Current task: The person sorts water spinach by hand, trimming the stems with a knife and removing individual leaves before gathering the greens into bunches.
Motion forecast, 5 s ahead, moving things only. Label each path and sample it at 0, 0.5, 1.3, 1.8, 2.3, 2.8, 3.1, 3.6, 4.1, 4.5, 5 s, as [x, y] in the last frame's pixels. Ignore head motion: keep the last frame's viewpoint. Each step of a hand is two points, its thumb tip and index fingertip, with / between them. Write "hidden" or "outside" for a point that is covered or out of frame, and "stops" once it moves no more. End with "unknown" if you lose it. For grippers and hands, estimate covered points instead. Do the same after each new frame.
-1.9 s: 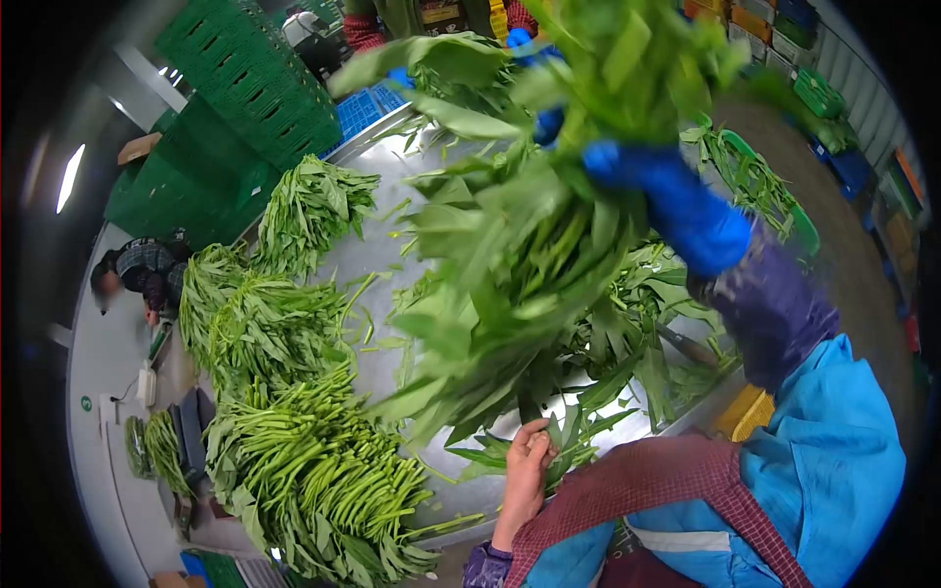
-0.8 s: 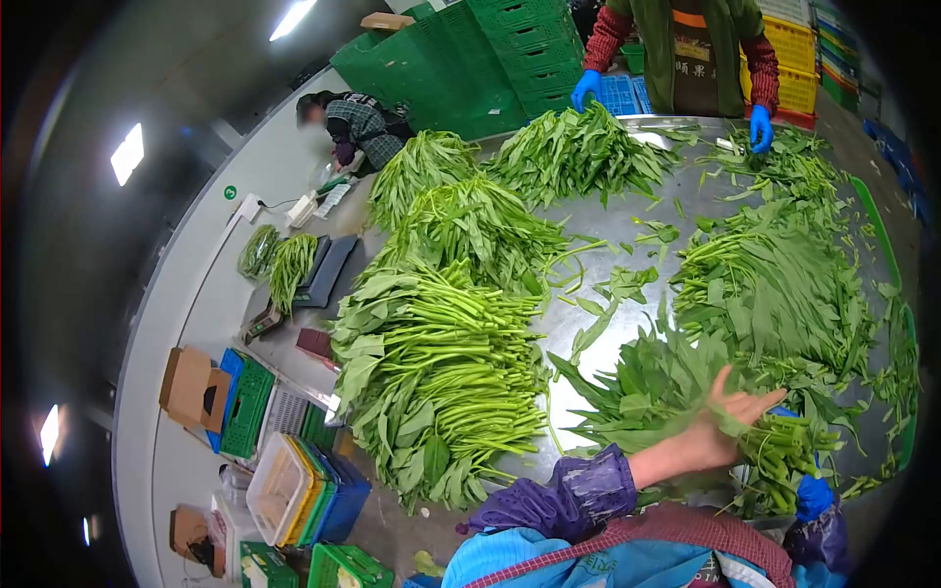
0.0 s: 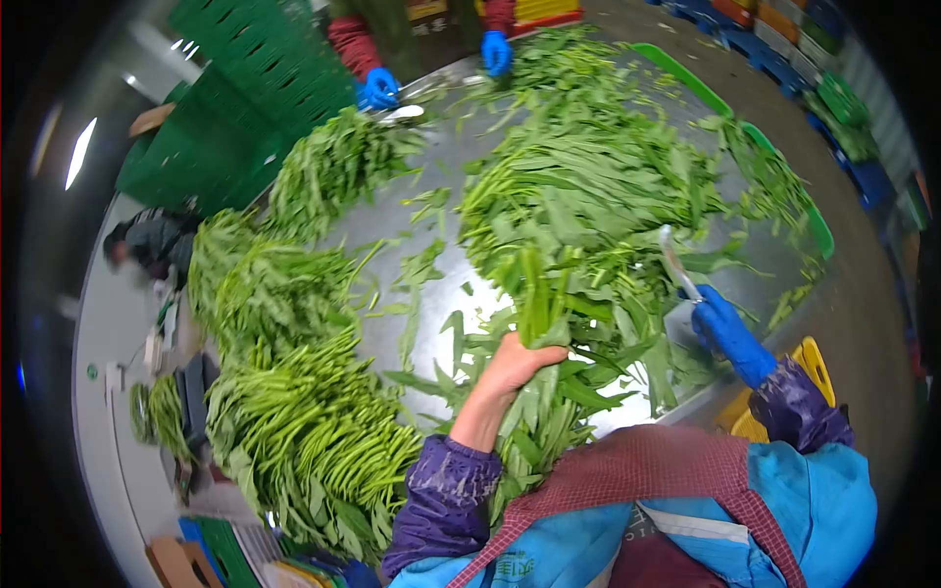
bunch of water spinach: [541, 367] [562, 366] [533, 352] [559, 335] [545, 341] [486, 348] [491, 359] [513, 372] [533, 374] [533, 374] [539, 388]
curved knife with wooden handle: [682, 279] [588, 333] [660, 296] stops
left hand: [563, 352]/[561, 338] [582, 355]/[575, 336] [539, 283]/[522, 266] [526, 347]/[471, 323] [575, 383]/[564, 365] [440, 395]/[439, 368] [437, 397]/[452, 352] [461, 401]/[482, 340] [468, 416]/[483, 352] [466, 422]/[478, 355] [476, 417]/[505, 366]
right hand: [697, 313]/[691, 306] [612, 349]/[611, 336] [598, 374]/[595, 276] [577, 310]/[545, 330] [574, 312]/[555, 303] [633, 308]/[627, 266] [602, 305]/[591, 260] [564, 307]/[561, 298] [593, 273]/[591, 263] [580, 319]/[569, 306] [593, 265]/[590, 260]

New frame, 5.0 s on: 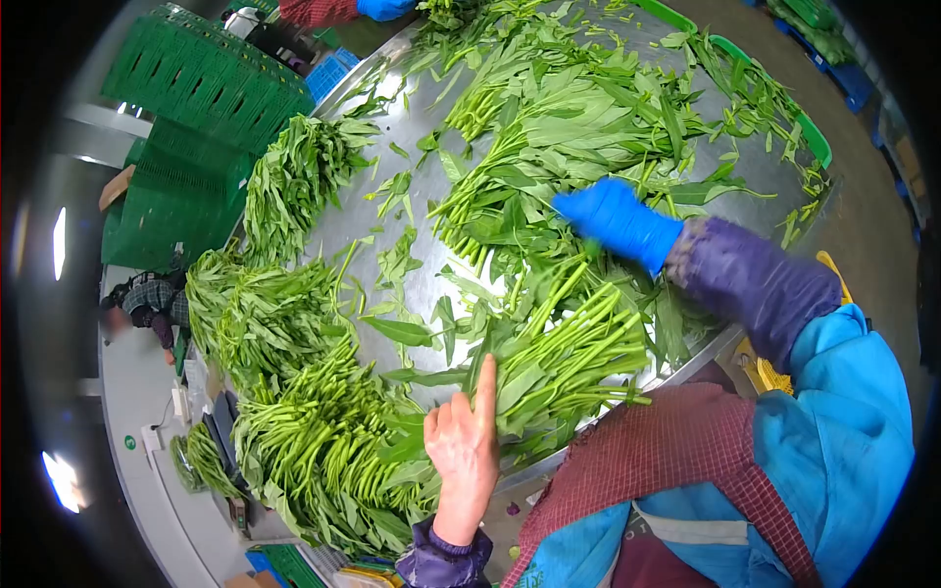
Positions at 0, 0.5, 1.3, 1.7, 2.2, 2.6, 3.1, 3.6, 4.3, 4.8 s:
bunch of water spinach: [529, 375] [511, 356] [518, 358] [513, 364] [479, 365] [466, 372] [471, 407] [480, 415] [469, 420] [469, 419]
left hand: [471, 416]/[487, 360] [489, 411]/[455, 363] [470, 422]/[456, 366] [466, 422]/[459, 361] [487, 415]/[452, 373] [470, 416]/[438, 376] [494, 457]/[487, 418] [489, 468]/[497, 446] [480, 466]/[486, 448] [469, 463]/[479, 449]
right hand: [566, 226]/[563, 219] [568, 217]/[537, 296] [585, 253]/[578, 248] [558, 317]/[554, 303] [590, 313]/[565, 261] [600, 203]/[583, 210] [521, 331]/[489, 302] [506, 329]/[502, 305] [513, 233]/[504, 246] [508, 395]/[497, 384]

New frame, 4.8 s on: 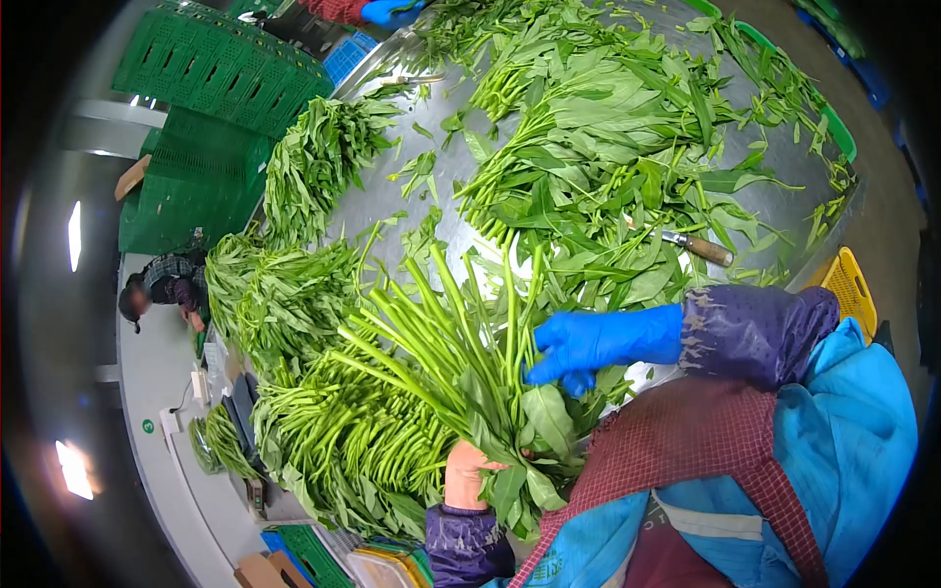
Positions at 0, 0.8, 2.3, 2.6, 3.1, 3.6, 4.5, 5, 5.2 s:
bunch of water spinach: [493, 404] [532, 416] [575, 398] [526, 386] [586, 341] [564, 359] [415, 355] [168, 318] [191, 343]
left hand: [491, 449]/[502, 435] [520, 476]/[553, 432] [570, 481]/[581, 419] [548, 449]/[543, 403] [579, 412]/[534, 347] [504, 339]/[471, 296] [315, 363]/[314, 336] [191, 319]/[167, 303] [218, 330]/[216, 305]
right hand: [535, 382]/[524, 370] [547, 384]/[527, 369] [614, 321]/[614, 308] [665, 259]/[638, 189] [577, 308]/[545, 303] [588, 368]/[542, 342] [594, 371]/[580, 370] [587, 346]/[572, 348] [586, 339]/[572, 340]

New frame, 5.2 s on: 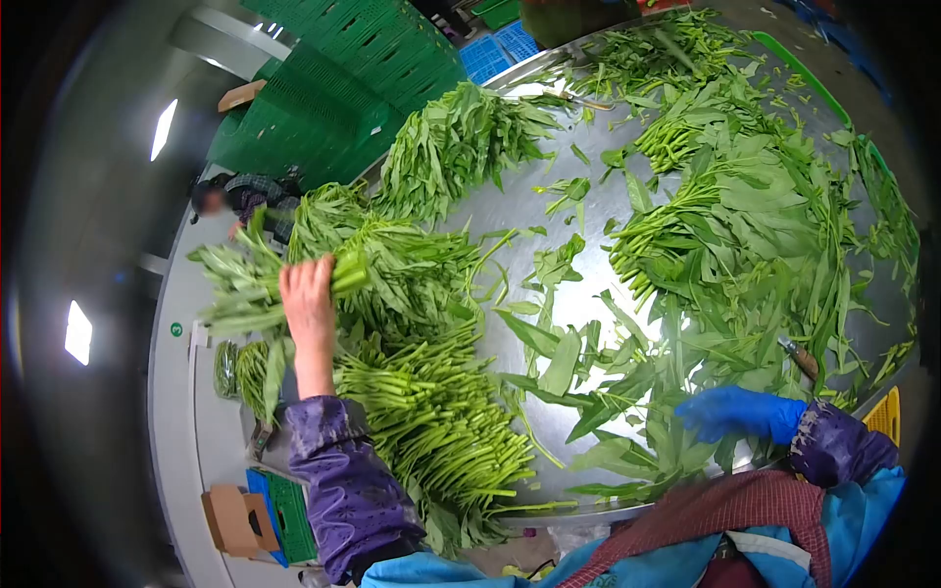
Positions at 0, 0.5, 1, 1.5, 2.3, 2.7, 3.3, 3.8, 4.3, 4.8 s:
bunch of water spinach: [279, 282] [390, 348] [386, 357] [386, 357] [386, 357] [386, 357] hidden hidden hidden hidden
curved knife with wooden handle: [791, 348] [791, 348] [791, 348] [791, 348] [791, 348] [791, 348] [816, 342] [714, 354] [790, 323] [792, 390]
bunch of water spinach: hidden [707, 248] [706, 248] [676, 225] [680, 379] [676, 380] [561, 376] [677, 381] [661, 395] [625, 368]
left hand: [316, 279]/[325, 252] [396, 358]/[383, 325] [368, 340]/[363, 306] [461, 360]/[458, 325] [534, 420]/[526, 385] [738, 399]/[736, 326] [516, 353]/[509, 328] [702, 375]/[698, 344] [684, 380]/[673, 349] [633, 350]/[628, 325]
right hand: [701, 416]/[682, 412] [700, 379]/[683, 376] [668, 286]/[631, 215] [656, 217]/[621, 172] [765, 375]/[755, 354] [759, 409]/[762, 363] [809, 361]/[809, 330] [744, 363]/[747, 346] [791, 359]/[793, 346] [783, 412]/[785, 384]

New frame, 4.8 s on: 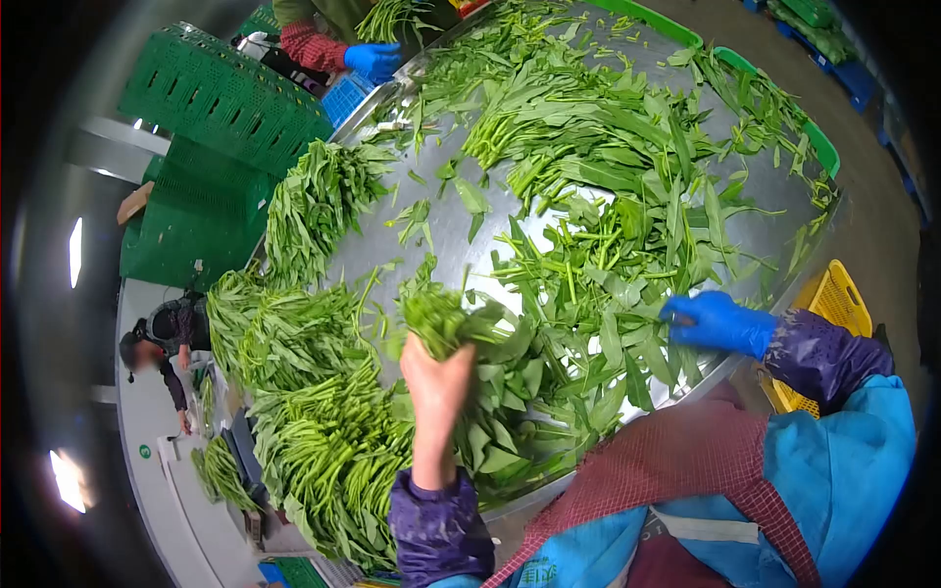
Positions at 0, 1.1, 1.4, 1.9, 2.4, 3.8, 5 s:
curved knife with wooden handle: [665, 320] [648, 349] [641, 361] stops
bunch of water spinach: [468, 360] [533, 327] [489, 344] [492, 337] [493, 351] [490, 362] [492, 351]
left hand: [464, 344]/[452, 324] [574, 363]/[553, 343] [458, 393]/[438, 328] [432, 390]/[444, 328] [480, 413]/[448, 344] [447, 405]/[450, 349] [446, 393]/[449, 351]
right hand: [669, 343]/[665, 315] [553, 300]/[527, 297] [644, 228]/[631, 236] [604, 335]/[580, 323] [627, 277]/[612, 253] [536, 295]/[536, 250] [639, 193]/[629, 167]

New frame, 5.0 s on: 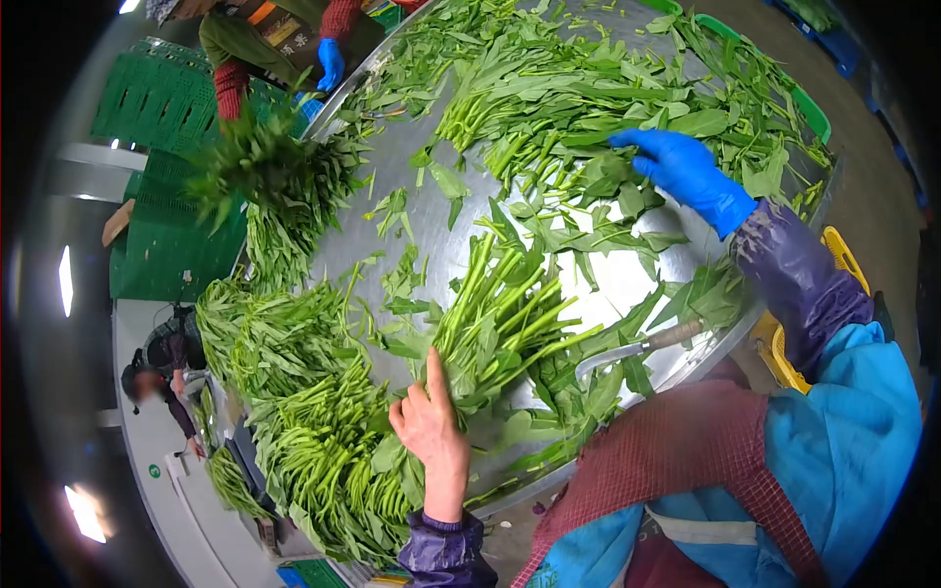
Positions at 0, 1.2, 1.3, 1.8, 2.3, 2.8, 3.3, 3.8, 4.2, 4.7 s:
bunch of water spinach: [478, 345] [499, 349] [492, 355] [480, 353] [457, 369] [472, 370] [469, 382] [461, 395] [457, 410] [528, 466]
left hand: [434, 392]/[433, 350] [449, 396]/[450, 354] [447, 405]/[444, 359] [466, 413]/[435, 353] [485, 424]/[465, 397] [490, 426]/[474, 399] [494, 426]/[479, 401] [486, 439]/[478, 414] [480, 467]/[476, 442] [493, 499]/[498, 485]
right hand: [624, 167]/[611, 140] [534, 271]/[538, 243] [543, 232]/[551, 224] [532, 327]/[520, 317] [538, 282]/[526, 244] [516, 278]/[512, 266] [514, 352]/[513, 323] [530, 205]/[517, 217] [521, 216]/[518, 230] [549, 443]/[495, 401]

